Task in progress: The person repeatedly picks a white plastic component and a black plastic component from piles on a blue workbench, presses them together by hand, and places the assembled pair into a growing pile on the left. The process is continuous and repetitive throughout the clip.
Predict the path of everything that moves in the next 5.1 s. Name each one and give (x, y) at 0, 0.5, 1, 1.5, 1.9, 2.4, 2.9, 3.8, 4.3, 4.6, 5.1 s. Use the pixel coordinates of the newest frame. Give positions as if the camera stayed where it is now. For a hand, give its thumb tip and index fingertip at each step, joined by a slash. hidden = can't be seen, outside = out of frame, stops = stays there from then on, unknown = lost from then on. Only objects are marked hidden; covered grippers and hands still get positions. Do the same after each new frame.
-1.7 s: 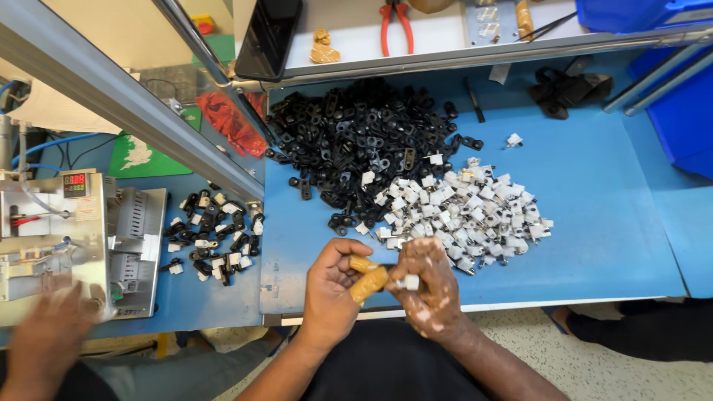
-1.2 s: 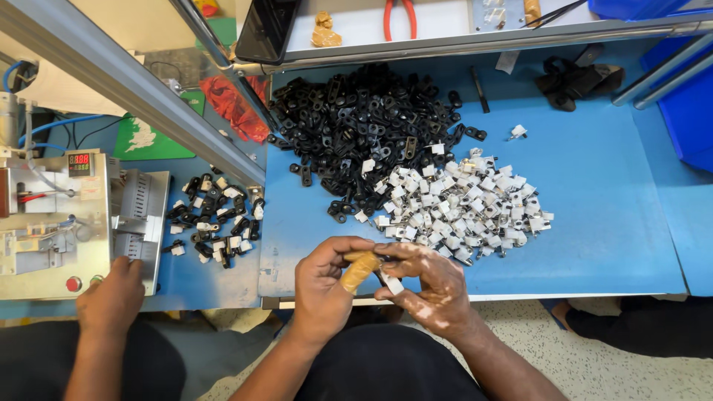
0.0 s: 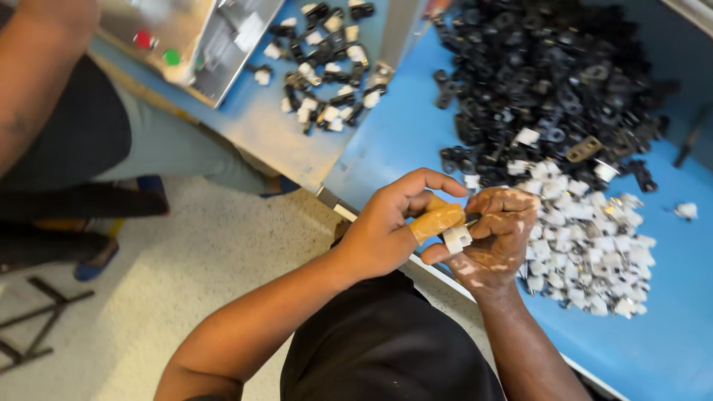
white plastic component: (457, 238) (358, 220) (324, 94) hidden hidden hidden hidden hidden hidden hidden hidden
black plastic component: (471, 218) (351, 208) (322, 104) hidden hidden hidden hidden hidden hidden hidden hidden
white plastic component: (472, 182) (472, 182) (472, 182) (472, 182) (472, 182) (482, 194) (514, 218) (474, 207) (536, 249) (533, 257) (497, 230)
black plastic component: hidden hidden hidden hidden hidden hidden (484, 158) (485, 176) (587, 260) (598, 273) (526, 216)
left hand: (436, 218)/(457, 196) (339, 196)/(353, 192) (324, 116)/(315, 97) (434, 188)/(436, 178) (441, 178)/(441, 169) (448, 188)/(447, 174) (488, 172)/(494, 154) (473, 184)/(486, 169) (575, 251)/(581, 239) (593, 273)/(591, 260) (514, 207)/(522, 193)
right hand: (420, 263)/(473, 230) (347, 240)/(363, 208) (388, 284)/(391, 246) outside (512, 195)/(508, 182) (517, 207)/(524, 191) (547, 232)/(545, 220) (485, 200)/(494, 189) (597, 276)/(627, 263) (592, 294)/(624, 278) (521, 232)/(545, 216)

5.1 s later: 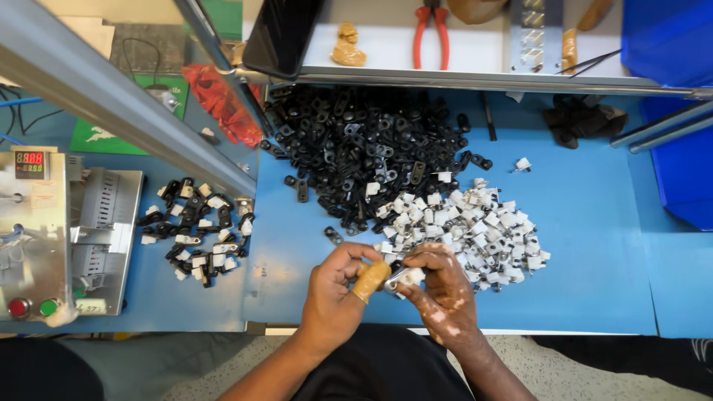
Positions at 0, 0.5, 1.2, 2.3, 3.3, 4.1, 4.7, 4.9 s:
white plastic component: (411, 276) (402, 310) (376, 347) (214, 255) hidden hidden hidden hidden
black plastic component: (396, 275) (376, 293) (369, 334) (208, 263) hidden hidden hidden hidden
black plastic component: (333, 235) (333, 235) (333, 235) (333, 235) (359, 280) (373, 277) (371, 279) (372, 283)
left hand: (381, 274)/(380, 258) (371, 307)/(362, 274) (355, 353)/(355, 307) (214, 260)/(212, 250) (354, 272)/(367, 286) (364, 299)/(367, 277) (370, 299)/(368, 267) (365, 295)/(360, 267)
right hand: (402, 290)/(410, 265) (378, 315)/(387, 301) (358, 376)/(372, 341) (383, 287)/(389, 260) (381, 291)/(373, 282) (381, 300)/(383, 276) (381, 302)/(385, 275) (374, 310)/(387, 279)

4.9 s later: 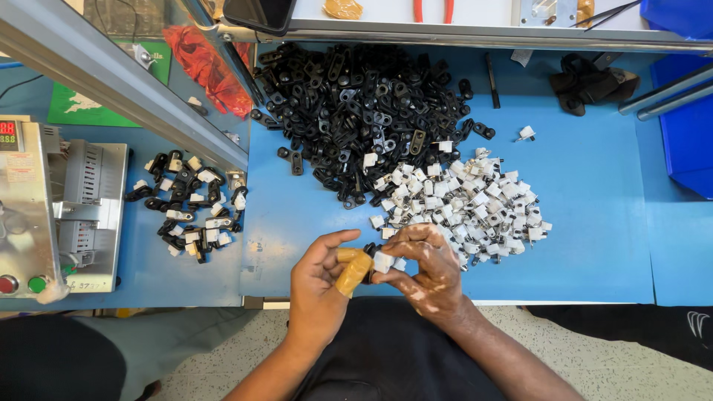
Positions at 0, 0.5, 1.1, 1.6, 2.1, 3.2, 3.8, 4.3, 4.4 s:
black plastic component: (371, 255) (389, 269) (379, 287) (362, 271) (368, 275) hidden hidden hidden hidden
white plastic component: (382, 262) (397, 278) (405, 294) (369, 295) (368, 293) hidden hidden hidden hidden
black plastic component: hidden hidden hidden hidden hidden (295, 170) (323, 231) (357, 265) (361, 271)
left hand: (364, 264)/(358, 236) (373, 287)/(371, 262) (363, 293)/(362, 268) (348, 278)/(346, 258) (345, 270)/(356, 256) (305, 172)/(291, 160) (319, 236)/(311, 214) (345, 265)/(351, 254) (352, 265)/(361, 259)
right hand: (373, 279)/(387, 247) (390, 293)/(400, 272) (375, 301)/(385, 283) (358, 304)/(367, 278) (351, 312)/(378, 280) (391, 274)/(381, 251) (389, 275)/(386, 262) (386, 262)/(385, 257) (388, 265)/(391, 260)

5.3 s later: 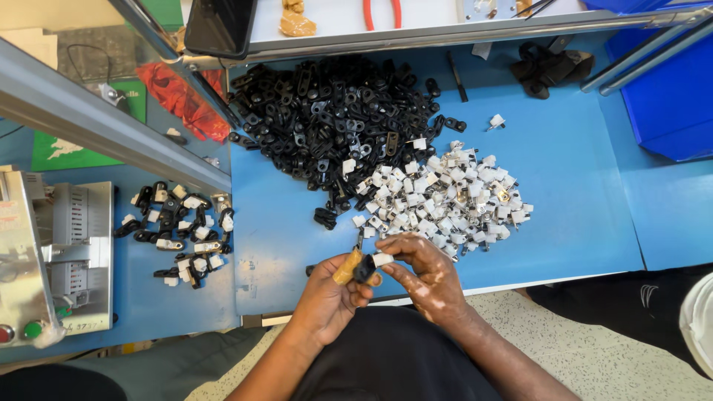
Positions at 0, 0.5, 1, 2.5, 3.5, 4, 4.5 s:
black plastic component: (364, 268) (373, 264) (374, 261) (372, 258) (303, 298) (375, 291) (196, 251)
white plastic component: (382, 260) (379, 256) (382, 255) (385, 261) (307, 315) (372, 310) (204, 255)
left hand: (355, 261)/(366, 265) (363, 274)/(363, 247) (366, 270)/(365, 248) (362, 271)/(354, 247) (295, 312)/(292, 284) (360, 299)/(356, 273) (209, 256)/(198, 242)
right hand: (384, 269)/(385, 253) (381, 267)/(382, 248) (380, 264)/(384, 242) (380, 275)/(387, 249) (298, 330)/(310, 302) (358, 331)/(378, 282) (373, 272)/(373, 248)

